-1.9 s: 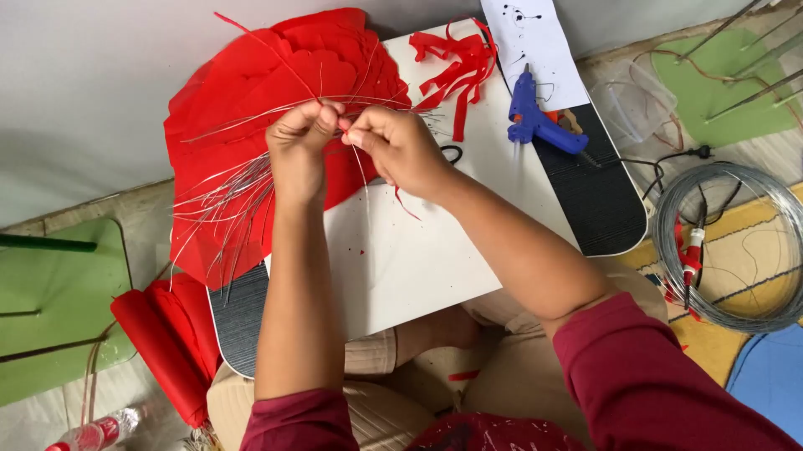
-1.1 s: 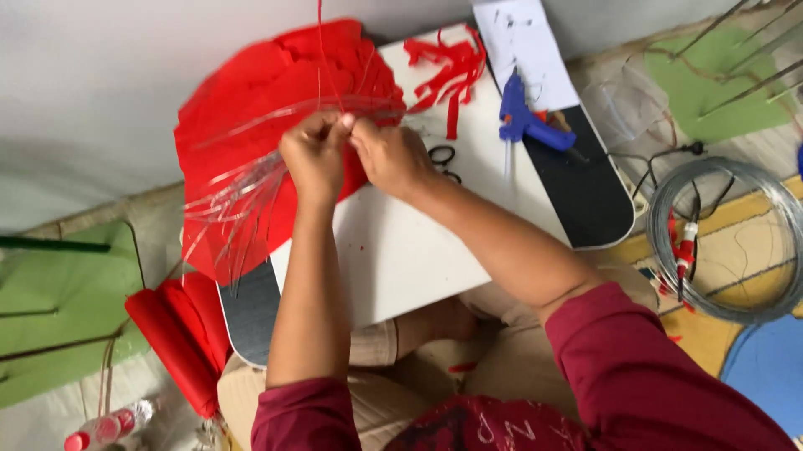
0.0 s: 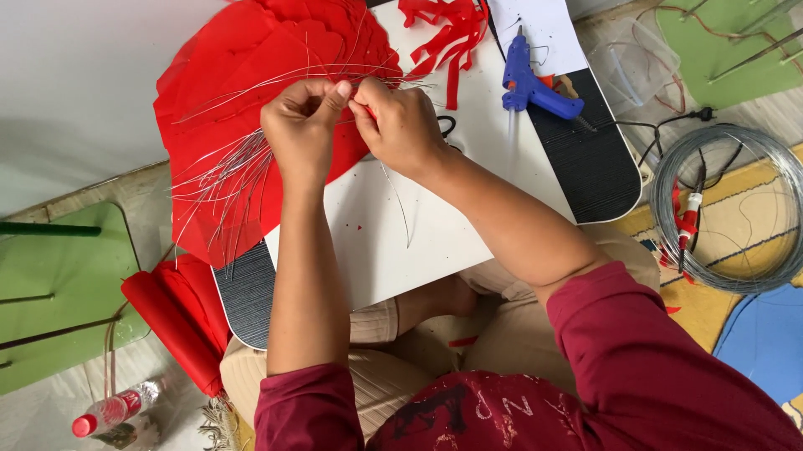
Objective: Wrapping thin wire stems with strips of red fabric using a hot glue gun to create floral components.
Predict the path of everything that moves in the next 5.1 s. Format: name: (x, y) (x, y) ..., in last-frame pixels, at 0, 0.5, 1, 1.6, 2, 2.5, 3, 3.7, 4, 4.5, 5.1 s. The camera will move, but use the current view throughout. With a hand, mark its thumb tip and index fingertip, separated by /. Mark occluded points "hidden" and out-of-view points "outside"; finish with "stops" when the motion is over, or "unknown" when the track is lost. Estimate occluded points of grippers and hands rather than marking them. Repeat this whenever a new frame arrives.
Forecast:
red-wrapped wire stem: (348, 100) (335, 116) (316, 109) (336, 95) (328, 97) (332, 94) (325, 99) (326, 83) (335, 94) (352, 83) (326, 84)
red fabric strip: (361, 109) (400, 172) (403, 182) (405, 190) (392, 173) (399, 167) (406, 161) (450, 123) (424, 116) (378, 104) (389, 151)
left hand: (346, 84)/(341, 94) (322, 100)/(335, 110) (294, 73)/(306, 86) (340, 97)/(334, 98) (330, 89)/(332, 87) (335, 81)/(326, 98) (330, 94)/(336, 91) (336, 80)/(338, 93) (331, 87)/(339, 94) (348, 81)/(350, 88) (330, 80)/(334, 67)
right hand: (356, 99)/(373, 114) (344, 126)/(343, 142) (339, 143)/(356, 149) (353, 120)/(358, 131) (341, 110)/(343, 130) (351, 103)/(367, 119) (346, 108)/(348, 130) (358, 106)/(365, 121) (346, 109)/(359, 121) (360, 94)/(374, 108) (345, 103)/(349, 121)

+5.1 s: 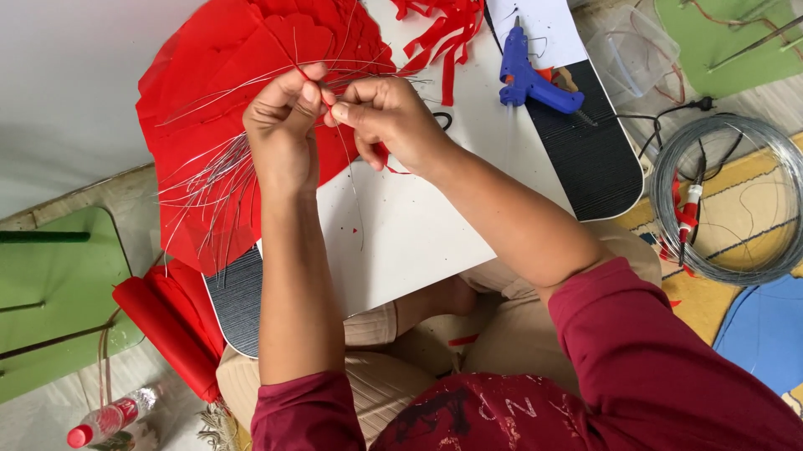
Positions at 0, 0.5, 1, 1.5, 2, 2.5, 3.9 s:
red-wrapped wire stem: (314, 88) (321, 94) (307, 102) (281, 85) (299, 78) (302, 86) (316, 88)
red fabric strip: (381, 157) (353, 116) (328, 109) (332, 136) (344, 125) (364, 127) (359, 100)
left hand: (317, 84)/(321, 69) (332, 92)/(334, 110) (315, 98)/(327, 110) (285, 83)/(299, 94) (309, 79)/(319, 95) (335, 97)/(334, 99) (342, 92)/(348, 87)
right hand: (334, 108)/(339, 126) (349, 110)/(363, 123) (342, 104)/(366, 127) (336, 169)/(351, 146) (344, 117)/(346, 106) (349, 94)/(353, 103) (361, 92)/(361, 100)

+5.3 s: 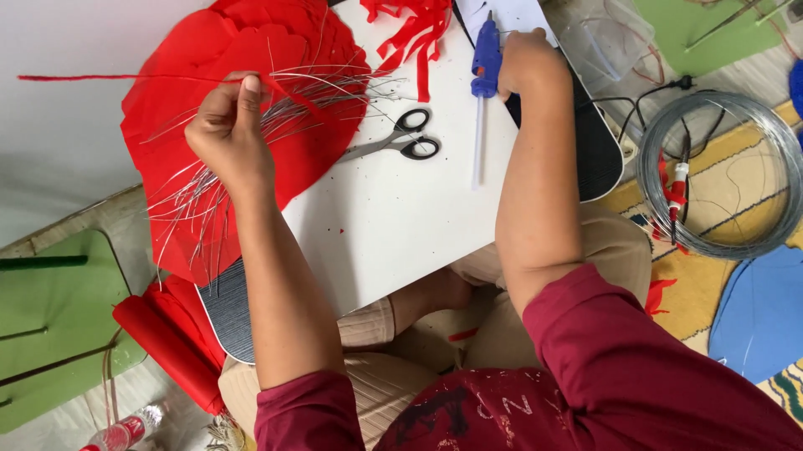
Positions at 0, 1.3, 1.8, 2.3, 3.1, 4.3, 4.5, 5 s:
red-wrapped wire stem: (232, 80) (227, 73) (225, 74) (218, 74) (230, 74) (225, 75) (225, 77) (196, 75)
red fabric strip: (296, 99) (281, 99) (282, 101) (280, 101) (282, 100) (280, 101) (279, 99) (288, 93)
blue hot glue gun: (489, 60) (316, 51) (317, 53) (327, 50) (326, 62) (334, 55) (341, 56) outside
left hand: (251, 78)/(263, 88) (240, 71)/(250, 83) (238, 71)/(248, 85) (230, 70)/(242, 81) (242, 72)/(249, 84) (241, 72)/(247, 86) (237, 71)/(246, 85) (207, 68)/(223, 89)
right hand: (500, 103)/(513, 52) (347, 69)/(329, 78) (348, 73)/(333, 70) (360, 74)/(344, 61) (353, 86)/(344, 75) (360, 81)/(352, 81) (362, 81)/(358, 75) (485, 35)/(500, 3)

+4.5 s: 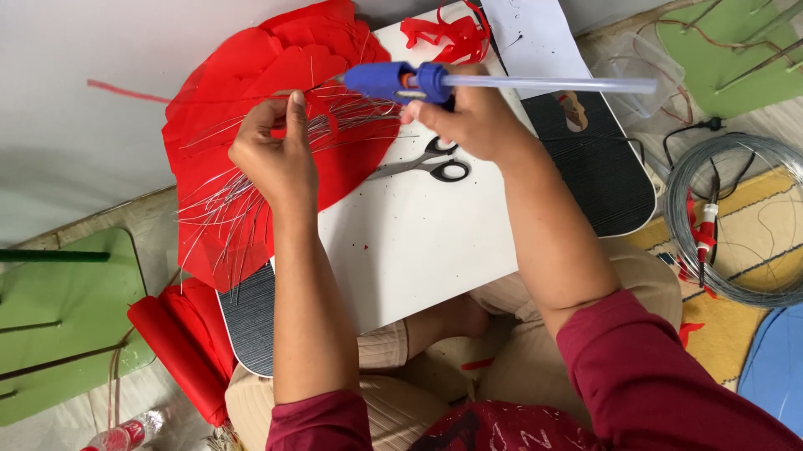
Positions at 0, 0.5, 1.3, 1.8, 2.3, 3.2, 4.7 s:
red-wrapped wire stem: (281, 96) (255, 93) (324, 96) (319, 97) (313, 97) (322, 100) (324, 99)
red fabric strip: (329, 120) (339, 115) (355, 107) (371, 113) (372, 127) (351, 97) (393, 146)
blue hot glue gun: (404, 85) (532, 34) (518, 83) stops
left hand: (294, 92)/(299, 105) (266, 88)/(277, 108) (333, 93)/(345, 115) (325, 94)/(332, 103) (325, 93)/(331, 106) (332, 97)/(337, 107) (356, 108)/(359, 110)
right hand: (412, 109)/(408, 103) (525, 71)/(544, 42) (353, 120)/(374, 115) (362, 134)/(369, 108) (356, 134)/(380, 113) (378, 107)/(365, 106) (370, 126)/(358, 128)

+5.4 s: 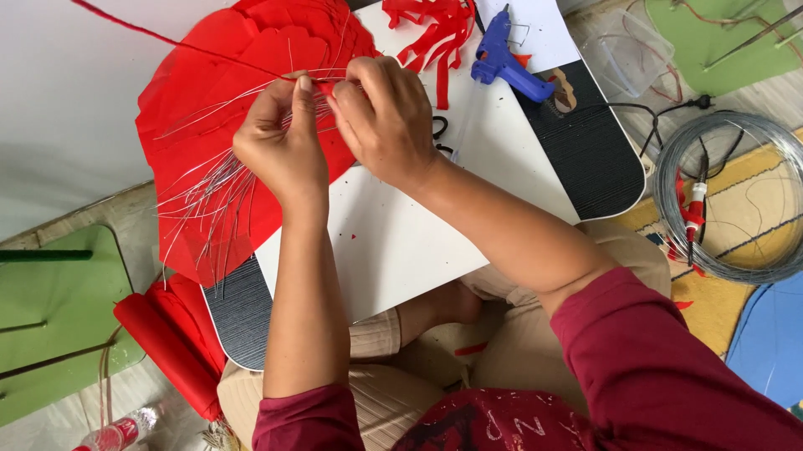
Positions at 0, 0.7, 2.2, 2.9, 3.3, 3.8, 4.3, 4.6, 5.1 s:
red-wrapped wire stem: (291, 79) (314, 100) (306, 88) (314, 84) (309, 85) (308, 81) (320, 95) stops
red fabric strip: (329, 89) (399, 152) (339, 113) hidden hidden (340, 93) (353, 129) (344, 122) (350, 111)
left hand: (302, 76)/(315, 94) (319, 97)/(329, 100) (301, 80)/(318, 95) (314, 82)/(321, 90) (310, 83)/(317, 108) (307, 80)/(308, 99) (332, 93)/(333, 111) (325, 90)/(331, 111) (316, 106)/(322, 122)
right hand: (333, 87)/(349, 96) (348, 115)/(359, 119) (334, 128)/(343, 94) (351, 125)/(354, 105) (352, 97)/(359, 106) (351, 100)/(343, 97) (356, 104)/(354, 117) (313, 130)/(351, 96) (351, 106)/(361, 112)

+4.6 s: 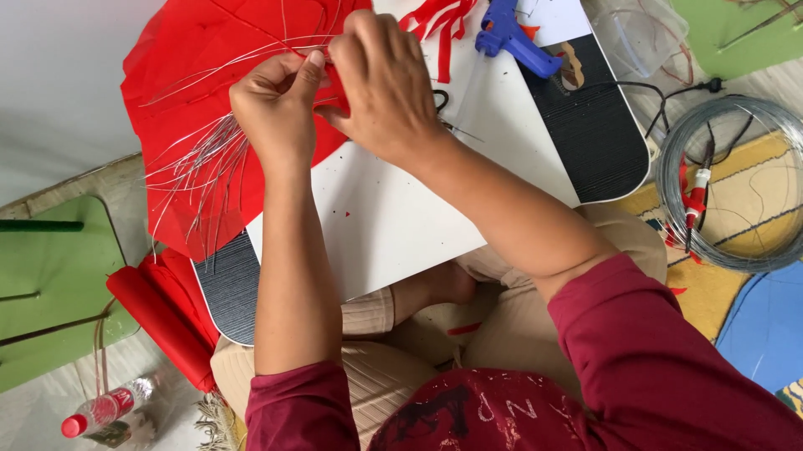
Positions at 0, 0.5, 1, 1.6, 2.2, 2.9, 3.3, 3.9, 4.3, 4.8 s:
red-wrapped wire stem: (307, 58) (306, 63) (305, 94) (295, 61) (275, 80) (310, 71) (301, 81) (316, 66) (317, 61) (314, 73)
red fabric strip: (336, 88) (344, 77) (390, 142) (382, 151) (373, 161) (379, 150) (375, 137) (372, 149) (396, 155) (377, 126)
left hand: (316, 52)/(324, 76) (308, 70)/(314, 88) (309, 88)/(319, 93) (269, 46)/(283, 46) (248, 52)/(268, 34) (312, 62)/(319, 61) (302, 78)/(308, 94) (317, 61)/(321, 72) (301, 55)/(328, 39) (311, 60)/(315, 64)
right hand: (304, 95)/(343, 59) (345, 72)/(355, 78) (330, 101)/(325, 103) (339, 85)/(336, 88) (319, 117)/(323, 125) (326, 80)/(329, 93) (326, 90)/(328, 105) (330, 82)/(335, 92) (327, 78)/(337, 89) (323, 82)/(317, 95)

